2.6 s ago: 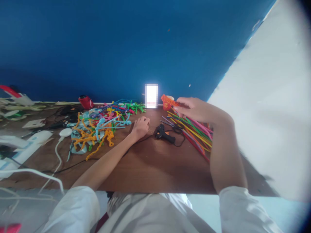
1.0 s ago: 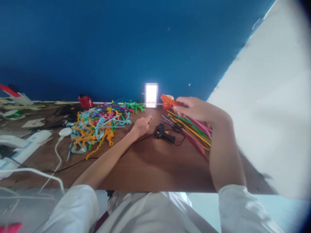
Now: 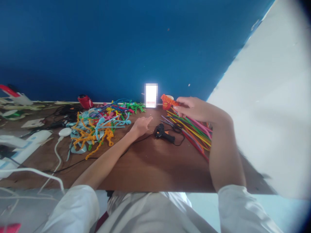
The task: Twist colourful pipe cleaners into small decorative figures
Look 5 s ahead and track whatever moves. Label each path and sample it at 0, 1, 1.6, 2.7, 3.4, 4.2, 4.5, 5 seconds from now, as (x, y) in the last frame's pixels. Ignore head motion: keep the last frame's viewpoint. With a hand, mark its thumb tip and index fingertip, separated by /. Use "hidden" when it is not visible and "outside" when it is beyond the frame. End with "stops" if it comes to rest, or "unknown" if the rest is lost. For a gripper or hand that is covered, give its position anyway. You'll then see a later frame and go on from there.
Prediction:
orange twisted pipe cleaner figure: (174, 104) (175, 93) (163, 101) (166, 107) (164, 101) (166, 97) (166, 100) (165, 100)
left hand: (147, 123)/(152, 119) (152, 95)/(139, 78) (155, 100)/(133, 71) (160, 106)/(140, 73) (163, 106)/(146, 78) (160, 105)/(145, 78) (161, 107)/(148, 81) (162, 106)/(148, 81)
right hand: (173, 107)/(176, 111) (174, 95)/(175, 105) (162, 100)/(161, 108) (170, 104)/(168, 105) (168, 102)/(169, 101) (171, 94)/(169, 93) (168, 96)/(168, 98) (169, 100)/(166, 103)

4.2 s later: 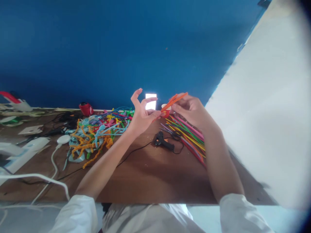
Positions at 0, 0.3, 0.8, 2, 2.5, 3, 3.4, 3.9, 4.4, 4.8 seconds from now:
orange twisted pipe cleaner figure: (166, 107) (167, 110) (166, 110) (165, 120) (166, 128) (166, 128) (166, 130) (165, 129) (161, 125) (161, 122)
left hand: (161, 115)/(148, 90) (162, 116)/(150, 92) (162, 115)/(150, 93) (160, 123)/(159, 96) (165, 130)/(169, 108) (165, 131)/(170, 108) (165, 132)/(172, 108) (164, 131)/(169, 107) (160, 128)/(164, 103) (157, 125)/(161, 100)
right hand: (171, 105)/(169, 104) (169, 106)/(168, 108) (169, 110)/(167, 112) (172, 105)/(174, 111) (164, 110)/(161, 109) (167, 111)/(167, 114) (165, 114)/(162, 112) (170, 111)/(169, 115) (175, 107)/(176, 112) (175, 109)/(179, 114)

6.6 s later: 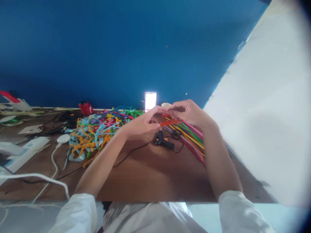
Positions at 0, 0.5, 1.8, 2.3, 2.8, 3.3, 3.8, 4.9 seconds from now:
left hand: (162, 126)/(169, 114) (160, 126)/(168, 115) (161, 126)/(168, 116) (160, 125)/(167, 118) (161, 122)/(167, 112) (161, 124)/(169, 105) (162, 125)/(170, 105) (161, 126)/(173, 110)
right hand: (167, 113)/(169, 116) (172, 113)/(170, 117) (169, 109)/(169, 113) (167, 114)/(167, 117) (171, 107)/(170, 110) (171, 106)/(169, 108) (172, 107)/(170, 108) (172, 111)/(171, 112)

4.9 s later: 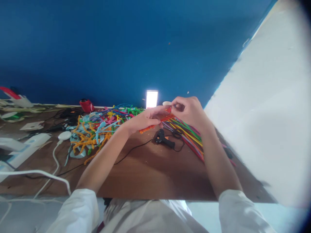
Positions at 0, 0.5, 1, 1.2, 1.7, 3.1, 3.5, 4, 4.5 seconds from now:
orange twisted pipe cleaner figure: (162, 120) (161, 120) (162, 121) (163, 121) (152, 117) (163, 111) (175, 112) (171, 104) (172, 104)
left hand: (162, 124)/(175, 108) (163, 123)/(172, 110) (163, 123)/(167, 117) (163, 124)/(163, 118) (162, 109)/(157, 114) (157, 107)/(155, 107) (160, 107)/(159, 112) (162, 107)/(160, 116) (160, 106)/(162, 114)
right hand: (174, 109)/(173, 110) (174, 109)/(173, 112) (175, 106)/(175, 109) (177, 104)/(179, 108) (153, 109)/(153, 104) (167, 105)/(167, 105) (176, 94)/(170, 107) (167, 105)/(166, 115) (168, 105)/(167, 115)

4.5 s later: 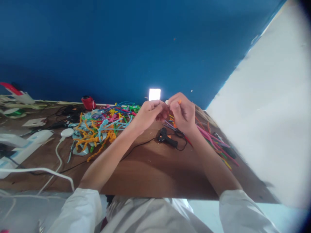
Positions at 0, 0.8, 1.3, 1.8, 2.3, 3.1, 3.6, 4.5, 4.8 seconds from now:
orange twisted pipe cleaner figure: (179, 102) (172, 104) (178, 112) (173, 105) (176, 108) (172, 104) (169, 103) (170, 114) (170, 115)
left hand: (166, 104)/(167, 112) (169, 105)/(167, 115) (164, 102)/(166, 108) (160, 96)/(161, 102) (174, 116)/(177, 117) (171, 109)/(167, 112) (166, 110)/(167, 108) (168, 119)/(168, 117) (169, 118)/(165, 120)
right hand: (175, 103)/(173, 113) (169, 105)/(171, 115) (183, 99)/(177, 111) (170, 106)/(170, 115) (188, 89)/(178, 99) (177, 98)/(180, 88) (175, 101)/(174, 94) (171, 106)/(171, 111) (170, 108)/(171, 113)

